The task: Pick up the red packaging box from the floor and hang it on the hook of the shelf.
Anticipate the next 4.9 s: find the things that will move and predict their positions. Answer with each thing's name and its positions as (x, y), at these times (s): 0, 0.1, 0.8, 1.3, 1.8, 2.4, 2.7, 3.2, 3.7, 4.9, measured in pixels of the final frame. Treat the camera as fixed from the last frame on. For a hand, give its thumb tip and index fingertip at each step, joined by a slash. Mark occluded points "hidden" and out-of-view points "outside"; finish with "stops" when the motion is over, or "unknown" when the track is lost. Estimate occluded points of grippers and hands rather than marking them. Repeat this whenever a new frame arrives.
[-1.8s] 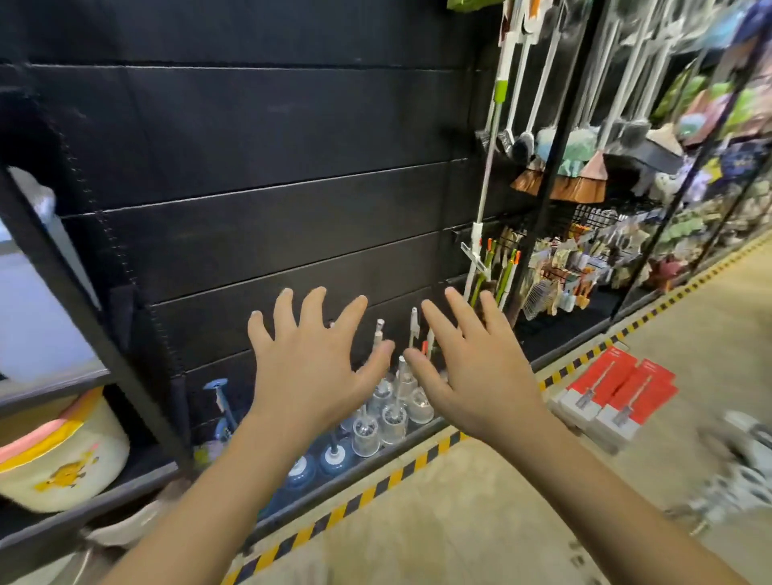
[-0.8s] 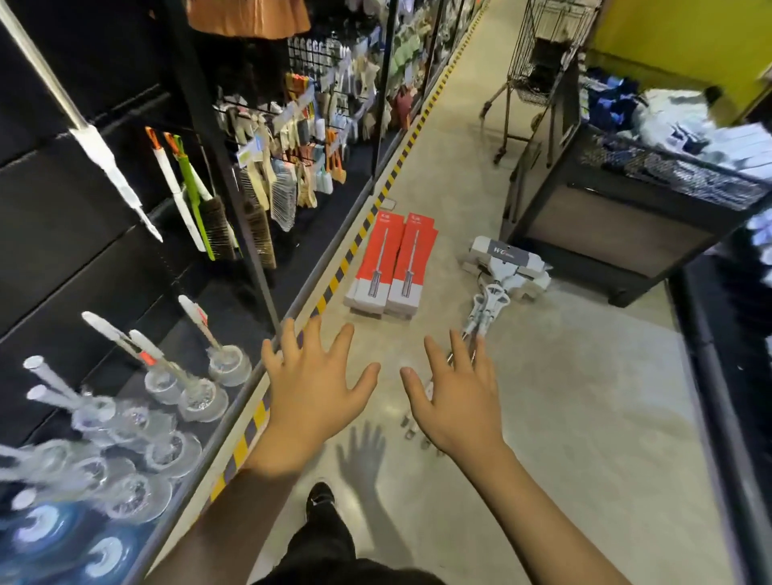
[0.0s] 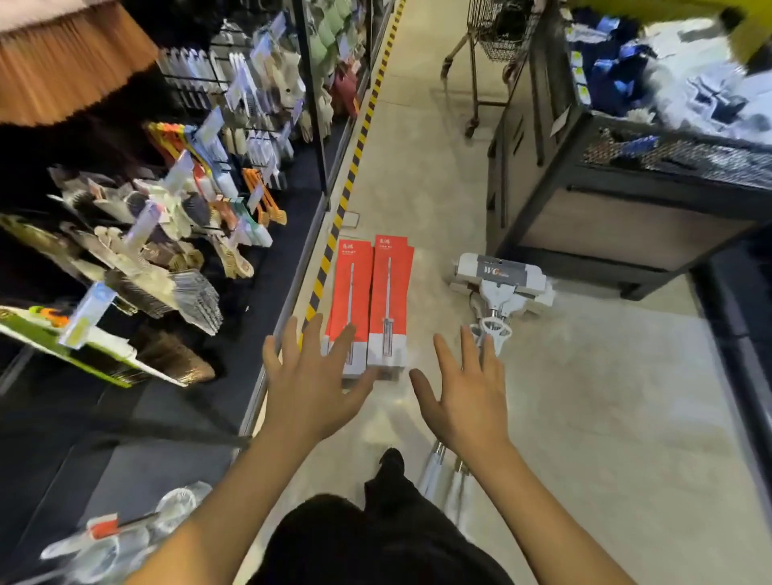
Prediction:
red mop box: (388, 302) (388, 302) (388, 302) (388, 302) (388, 292) (390, 295) (392, 298) (399, 279) (370, 175) (90, 160)
left hand: (371, 368)/(347, 333) (378, 327)/(356, 295) (387, 210)/(375, 197) (400, 213)/(391, 209) (389, 278)/(377, 275) (391, 281)/(377, 274) (389, 272)/(382, 280) (395, 261)/(384, 267) (362, 160)/(345, 159) (63, 132)/outside
right hand: (415, 367)/(437, 338) (421, 326)/(441, 306) (410, 208)/(427, 213) (420, 216)/(428, 211) (398, 264)/(409, 264) (401, 268)/(407, 272) (402, 271)/(407, 273) (405, 259)/(418, 258) (377, 154)/(396, 148) (89, 83)/(87, 20)

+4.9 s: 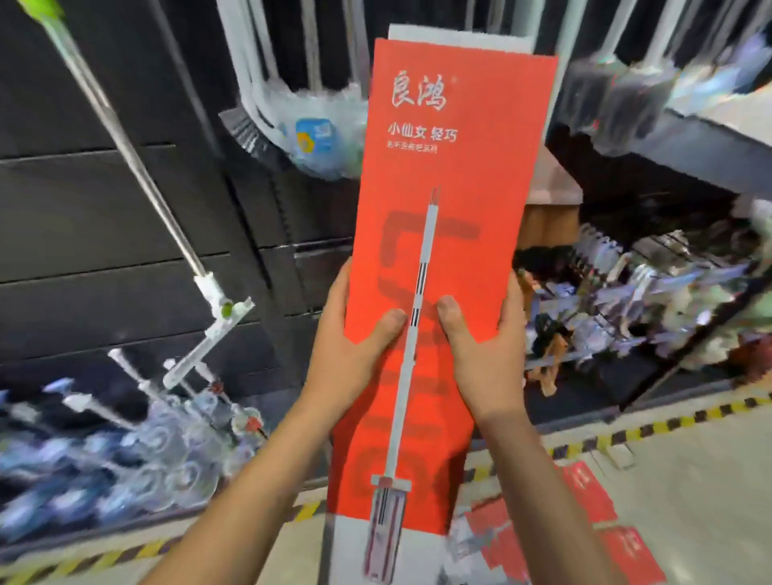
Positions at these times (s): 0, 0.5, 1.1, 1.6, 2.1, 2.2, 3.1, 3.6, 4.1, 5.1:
red mop box: (419, 308) (74, 347) outside hidden hidden hidden hidden hidden hidden outside
left hand: (401, 311)/(368, 261) outside outside unknown
right hand: (444, 297)/(490, 260) (63, 355)/(185, 290) outside unknown

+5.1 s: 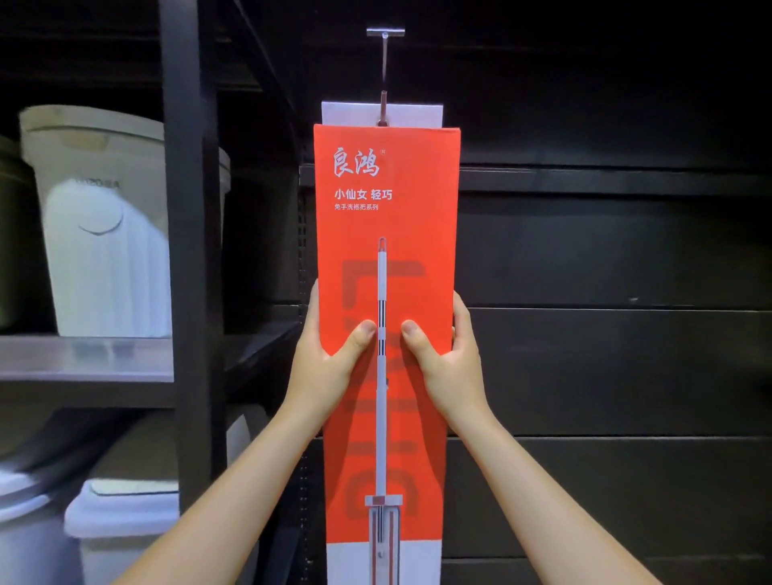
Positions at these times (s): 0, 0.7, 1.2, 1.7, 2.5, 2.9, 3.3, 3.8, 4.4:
red mop box: (384, 350) (388, 335) (383, 326) (401, 406) stops
left hand: (374, 320)/(344, 277) (376, 296)/(360, 278) (373, 301)/(357, 283) (396, 339)/(364, 313) outside unknown
right hand: (405, 322)/(439, 286) (400, 301)/(421, 281) (397, 306)/(420, 283) (433, 357)/(444, 346) outside unknown

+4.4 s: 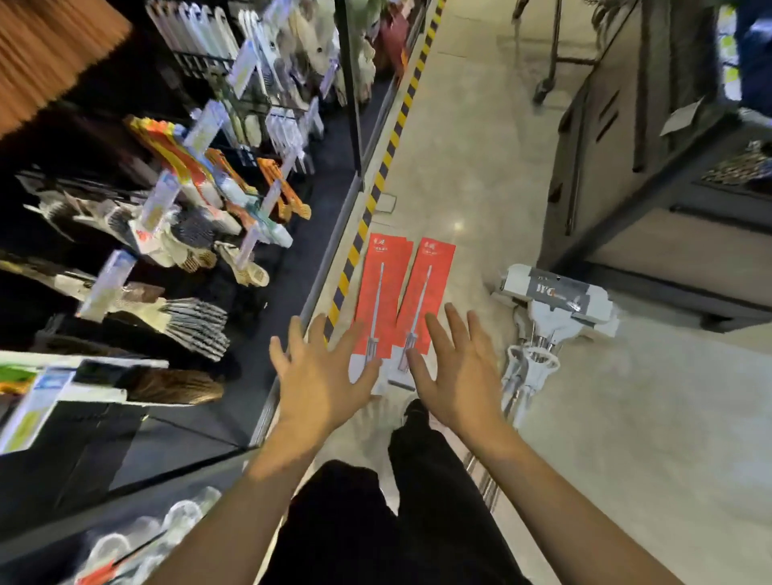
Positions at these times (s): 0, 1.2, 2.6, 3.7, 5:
red mop box: (379, 302) (377, 306) (356, 125) hidden hidden
left hand: (376, 356)/(361, 321) (377, 304)/(361, 298) (344, 154)/(307, 153) unknown
right hand: (412, 348)/(428, 316) (380, 297)/(396, 295) (378, 153)/(423, 96) unknown

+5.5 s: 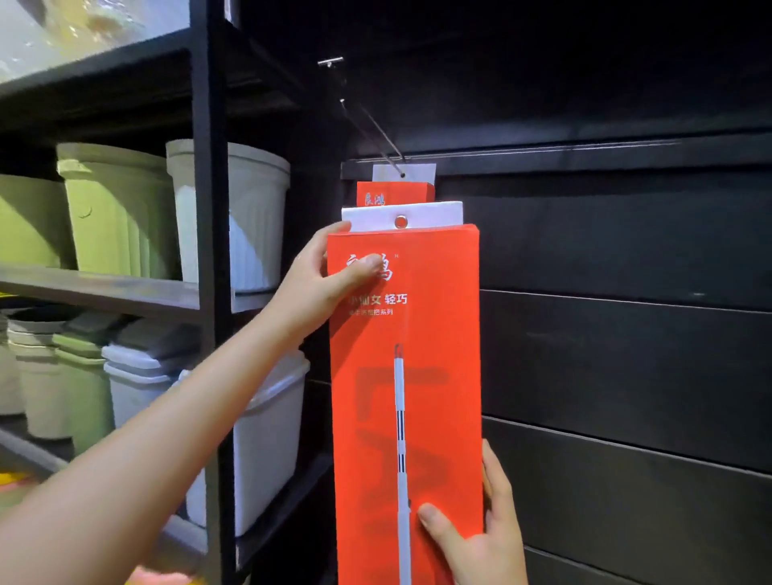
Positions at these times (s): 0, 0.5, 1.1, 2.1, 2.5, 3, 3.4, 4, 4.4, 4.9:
red mop box: (404, 422) (317, 312) (333, 273) (345, 298) (362, 306) (377, 304) (373, 305) (376, 289) (376, 289) hidden
left hand: (380, 260)/(356, 225) (291, 147)/(299, 137) (311, 125)/(313, 127) (328, 304)/(312, 267) (347, 293)/(333, 265) (361, 284)/(356, 267) (357, 287)/(353, 274) (349, 341)/(333, 318) (370, 579)/(378, 544) outside
right hand: (407, 517)/(477, 447) (332, 378)/(371, 320) (335, 340)/(371, 284) (344, 326)/(391, 284) (366, 316)/(408, 282) (381, 307)/(416, 280) (376, 311)/(411, 283) (389, 371)/(415, 346) outside/(431, 562) unknown

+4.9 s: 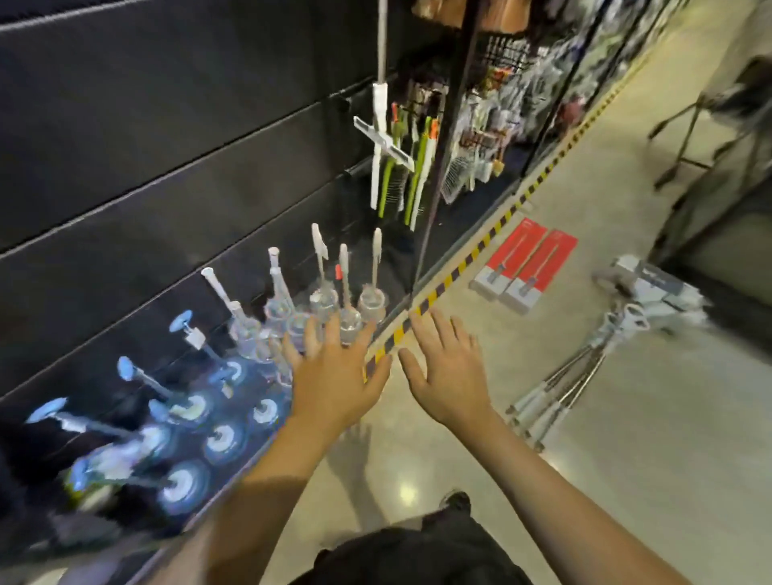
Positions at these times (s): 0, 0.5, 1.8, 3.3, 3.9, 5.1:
red mop box: (540, 270) (540, 270) (540, 270) (540, 272) (568, 243) (632, 26)
left hand: (389, 362)/(372, 333) (589, 307)/(564, 285) (631, 174)/(622, 170) (546, 264)/(537, 250) (571, 236)/(558, 230) (658, 17)/outside
right hand: (403, 353)/(411, 326) (629, 321)/(625, 309) (663, 178)/(662, 185) (556, 256)/(556, 265) (575, 238)/(588, 240) (651, 28)/(653, 12)

